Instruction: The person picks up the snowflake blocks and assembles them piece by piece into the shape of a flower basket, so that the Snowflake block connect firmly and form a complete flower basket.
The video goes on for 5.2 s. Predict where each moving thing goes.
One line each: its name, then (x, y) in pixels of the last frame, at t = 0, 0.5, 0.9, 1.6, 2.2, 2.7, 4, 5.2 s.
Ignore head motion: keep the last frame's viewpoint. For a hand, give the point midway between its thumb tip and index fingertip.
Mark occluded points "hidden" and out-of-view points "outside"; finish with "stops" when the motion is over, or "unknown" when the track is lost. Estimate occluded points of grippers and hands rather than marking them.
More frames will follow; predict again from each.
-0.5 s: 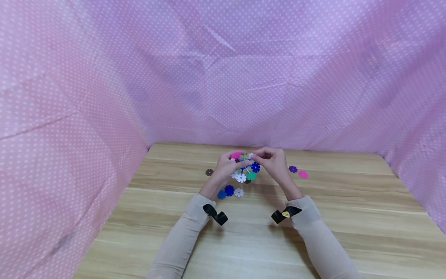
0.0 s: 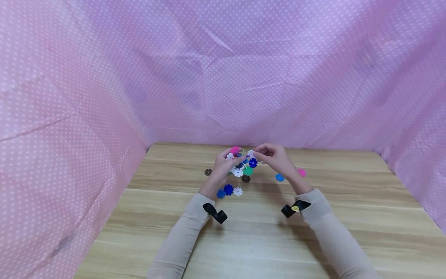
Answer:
multicolored snowflake block assembly: (242, 162) (241, 161) (240, 162) (241, 164) (243, 166) (244, 167) (243, 171) (246, 164)
white snowflake block: (251, 154) (252, 157) (251, 159) (252, 162) (254, 163) (255, 165) (254, 168) hidden
light blue snowflake block: (279, 177) (278, 177) (278, 176) (272, 172) (253, 152) (252, 154) (247, 158) (252, 156)
left hand: (243, 153) (240, 156) (241, 158) (241, 158) (243, 158) (244, 160) (246, 163) (246, 152)
right hand: (254, 154) (278, 178) (277, 179) (271, 171) (253, 150) (252, 153) (247, 159) (250, 171)

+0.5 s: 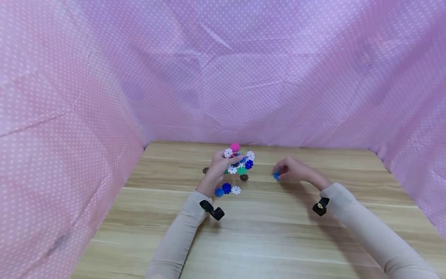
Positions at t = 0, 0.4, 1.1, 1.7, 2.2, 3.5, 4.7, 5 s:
multicolored snowflake block assembly: (239, 160) (238, 161) (239, 163) (242, 164) (243, 166) (241, 170) (245, 163) (250, 159)
white snowflake block: (250, 156) (249, 158) (250, 161) (253, 162) (253, 164) (252, 168) hidden hidden
light blue snowflake block: (277, 176) (276, 175) (270, 171) (252, 151) (250, 153) (245, 157) (251, 155) (250, 157)
right hand: (276, 177) (275, 178) (270, 170) (251, 149) (250, 152) (245, 158) (249, 170) (256, 162)

